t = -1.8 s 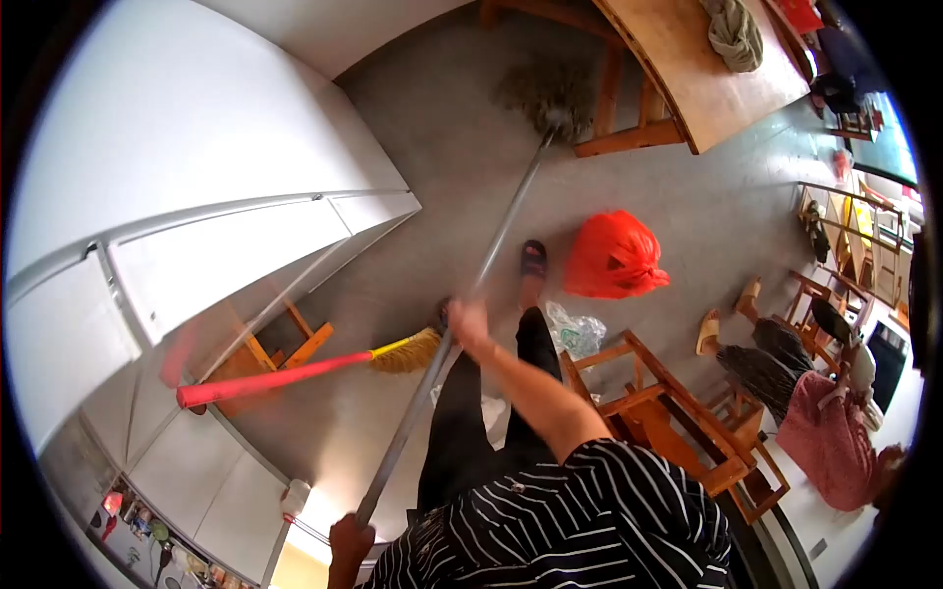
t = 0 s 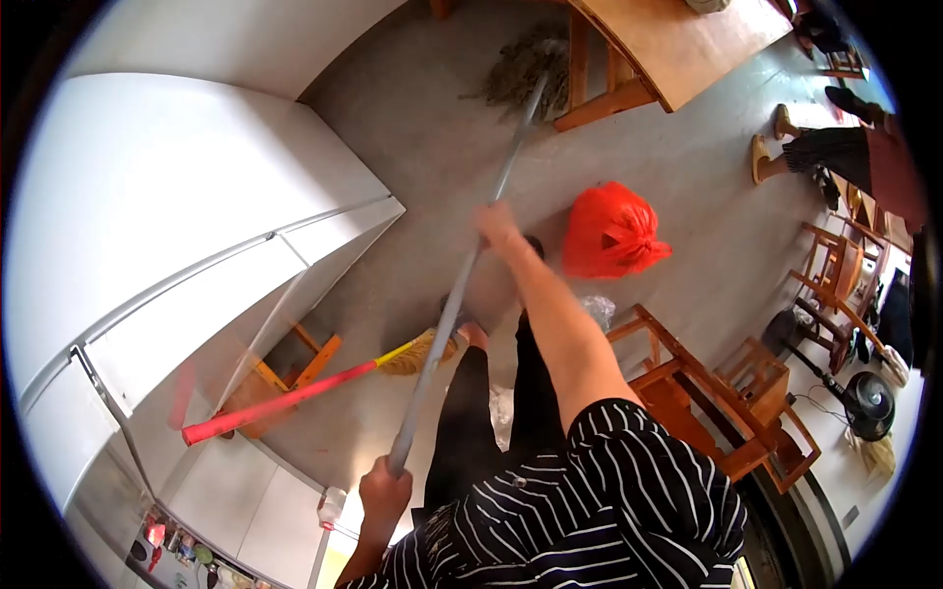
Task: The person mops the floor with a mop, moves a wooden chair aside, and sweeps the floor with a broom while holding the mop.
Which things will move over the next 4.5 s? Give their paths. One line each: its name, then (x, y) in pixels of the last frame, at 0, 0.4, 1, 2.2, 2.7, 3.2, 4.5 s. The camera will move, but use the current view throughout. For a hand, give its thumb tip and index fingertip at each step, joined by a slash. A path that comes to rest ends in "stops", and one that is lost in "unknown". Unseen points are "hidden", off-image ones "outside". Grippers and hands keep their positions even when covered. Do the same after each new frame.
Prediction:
string mop with grey handle: (494, 206) (467, 258) (453, 208) (462, 247) (474, 265) (490, 253) (461, 211)
left hand: (398, 476)/(391, 469) (388, 557)/(379, 560) (402, 508)/(396, 509) (389, 538)/(382, 538) (373, 552)/(367, 551) (390, 526)/(384, 521) (413, 470)/(406, 464)
right hand: (470, 232)/(483, 234) (421, 367)/(435, 360) (423, 249)/(434, 256) (433, 300)/(449, 297) (437, 325)/(453, 316) (460, 295)/(473, 293) (440, 219)/(448, 200)

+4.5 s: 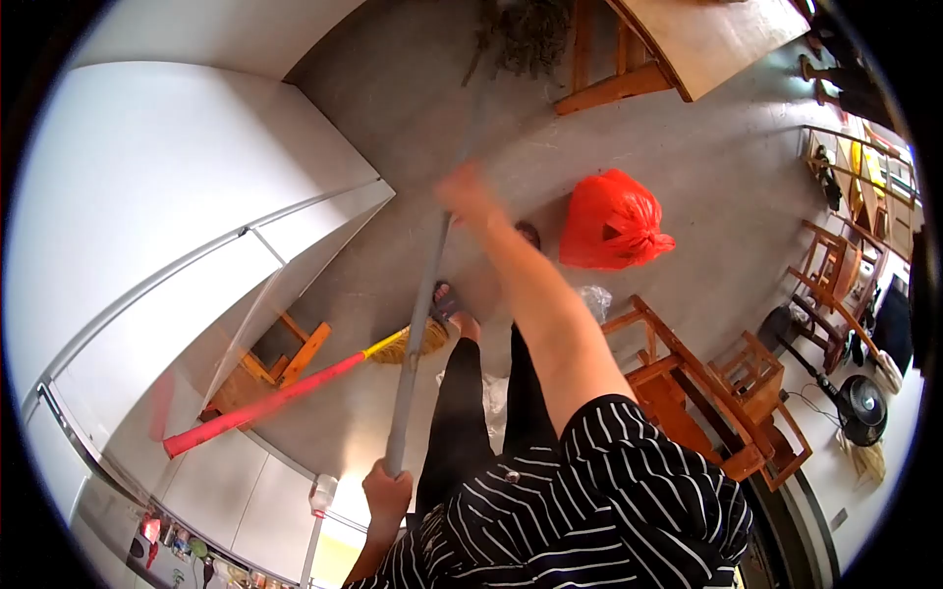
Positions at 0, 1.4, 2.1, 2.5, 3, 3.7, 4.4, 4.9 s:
string mop with grey handle: (454, 199) (413, 192) (380, 202) (402, 400) (497, 375) (555, 409) (485, 254) (531, 329)
left hand: (402, 476)/(395, 469) (409, 495)/(404, 489) (444, 490)/(461, 489) (459, 538)/(467, 531) (497, 450)/(498, 443) (588, 454)/(585, 442) (528, 295)/(509, 281) (592, 405)/(566, 377)
right hand: (431, 206)/(440, 186) (404, 180)/(425, 168) (405, 245)/(404, 259) (507, 551)/(484, 494) (510, 562)/(536, 492) outside/(611, 584) (548, 528)/(572, 484) outside/(613, 575)

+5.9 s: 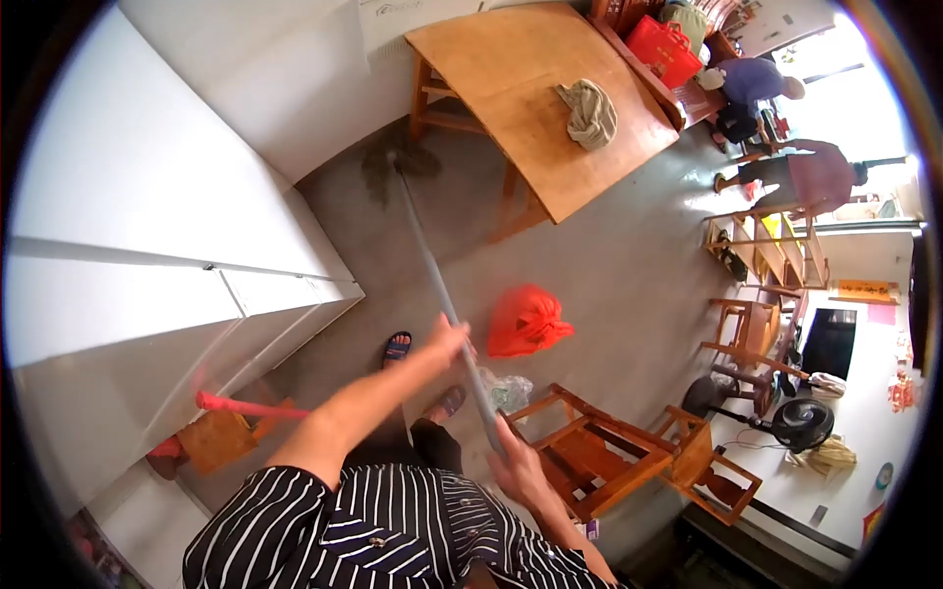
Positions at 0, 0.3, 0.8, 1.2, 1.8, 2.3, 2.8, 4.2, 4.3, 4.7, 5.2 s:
string mop with grey handle: (435, 280) (444, 302) (447, 287) (460, 329) (409, 285) (428, 368) (498, 424) (478, 337) (469, 308) (488, 370) (525, 450)
left hand: (466, 327)/(455, 325) (474, 358)/(462, 350) (477, 340)/(464, 334) (512, 418)/(498, 405) (447, 334)/(435, 326) (486, 424)/(471, 412) (552, 498)/(543, 502) (505, 385)/(492, 379) (488, 347)/(477, 345) (512, 421)/(500, 423) (548, 506)/(540, 505)
right hand: (490, 459)/(499, 421) (498, 481)/(508, 447) (500, 470)/(510, 429) (549, 540)/(555, 505) (488, 456)/(489, 414) (548, 541)/(539, 502) outside/(589, 585) (517, 512)/(530, 479) (488, 466)/(504, 437) (519, 536)/(533, 506) outside

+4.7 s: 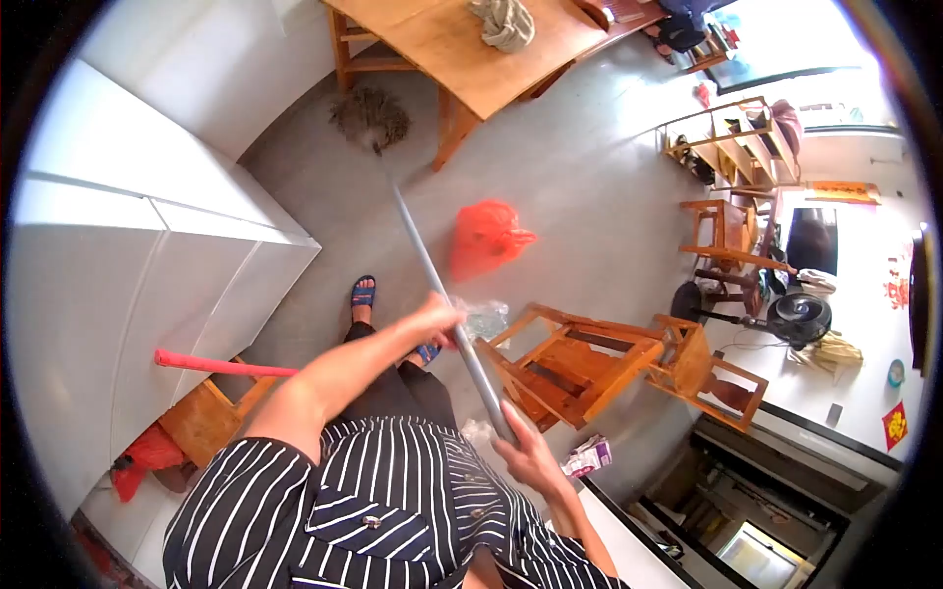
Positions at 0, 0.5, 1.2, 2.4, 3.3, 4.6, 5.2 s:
string mop with grey handle: (424, 258) (479, 337) (446, 284) (450, 336) (366, 272) (258, 493) (213, 428)
left hand: (467, 316)/(456, 322) (527, 407)/(520, 409) (468, 334)/(460, 335) (485, 368)/(478, 378) (412, 274)/(416, 274) (183, 471)/(195, 486) (145, 431)/(150, 428)
right hand: (494, 442)/(505, 404) (575, 559)/(583, 523) (510, 512)/(517, 474) (550, 548)/(557, 509) (737, 509)/(742, 469) (614, 382)/(640, 365) (616, 346)/(643, 334)

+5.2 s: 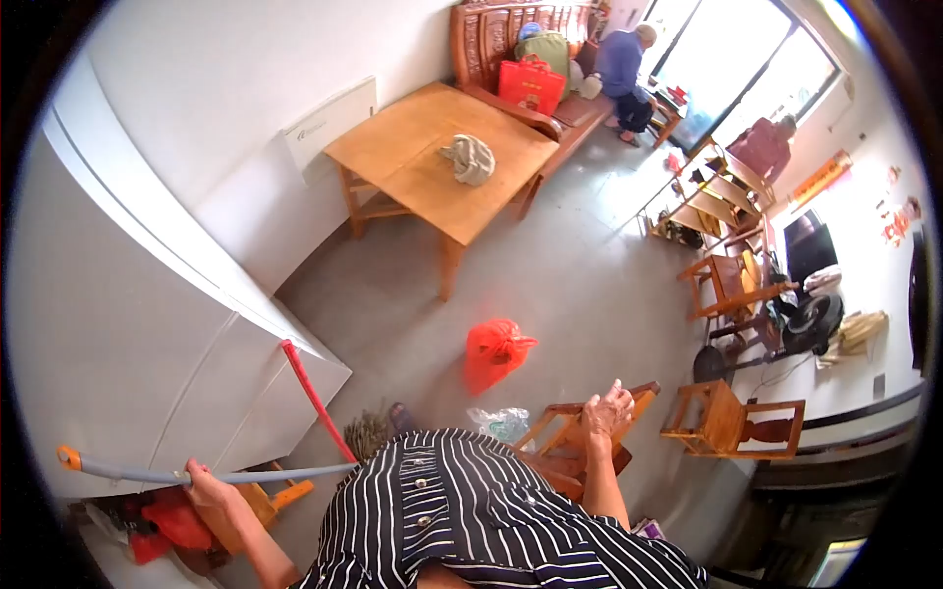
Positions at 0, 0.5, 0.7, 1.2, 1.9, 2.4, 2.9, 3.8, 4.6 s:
string mop with grey handle: (250, 476) (243, 463) (250, 476) (265, 494) (324, 477) (353, 518) (351, 505) (325, 422) (300, 472)
broom with red handle: (324, 417) (324, 417) (324, 417) (324, 417) (324, 417) (356, 401) (367, 386) (317, 511) (320, 527)
left hand: (189, 460)/(194, 463) (195, 454)/(202, 460) (216, 474)/(216, 476) (234, 509)/(233, 508) (255, 517)/(263, 519) (260, 555)/(267, 551) (267, 551)/(272, 549) (287, 434)/(258, 440) (226, 495)/(226, 493)
right hand: (597, 399)/(619, 382) (420, 366)/(421, 344) (331, 369)/(328, 345) (344, 362)/(347, 366) (403, 374)/(404, 376) (354, 384)/(358, 383) (357, 384)/(356, 386) (321, 469)/(320, 477) (384, 400)/(380, 399)

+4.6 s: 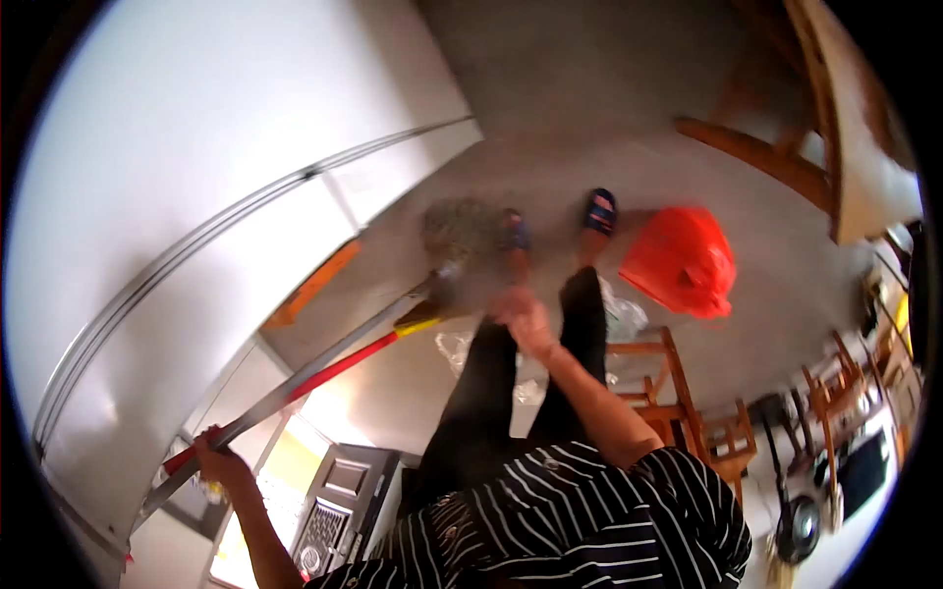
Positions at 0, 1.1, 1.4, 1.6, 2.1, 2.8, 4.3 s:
string mop with grey handle: (324, 362) (352, 346) (350, 354) (361, 340) (392, 309) (455, 235) (379, 334)
broom with red handle: (339, 368) (365, 328) (358, 339) (370, 334) (419, 307) (452, 289) (387, 324)
red plastic bag: (681, 261) (683, 255) (675, 244) (663, 209) (650, 56) (707, 7) (702, 16)
left hand: (216, 436)/(215, 432) (216, 422)/(218, 409) (231, 422)/(224, 411) (225, 427)/(226, 416) (256, 445)/(260, 438) (288, 447)/(294, 442) (245, 435)/(251, 428)
right hand: (504, 314)/(501, 300) (705, 285)/(713, 275) (696, 259)/(704, 246) (702, 221)/(708, 212) (694, 41)/(701, 45) outside (625, 245)/(630, 227)

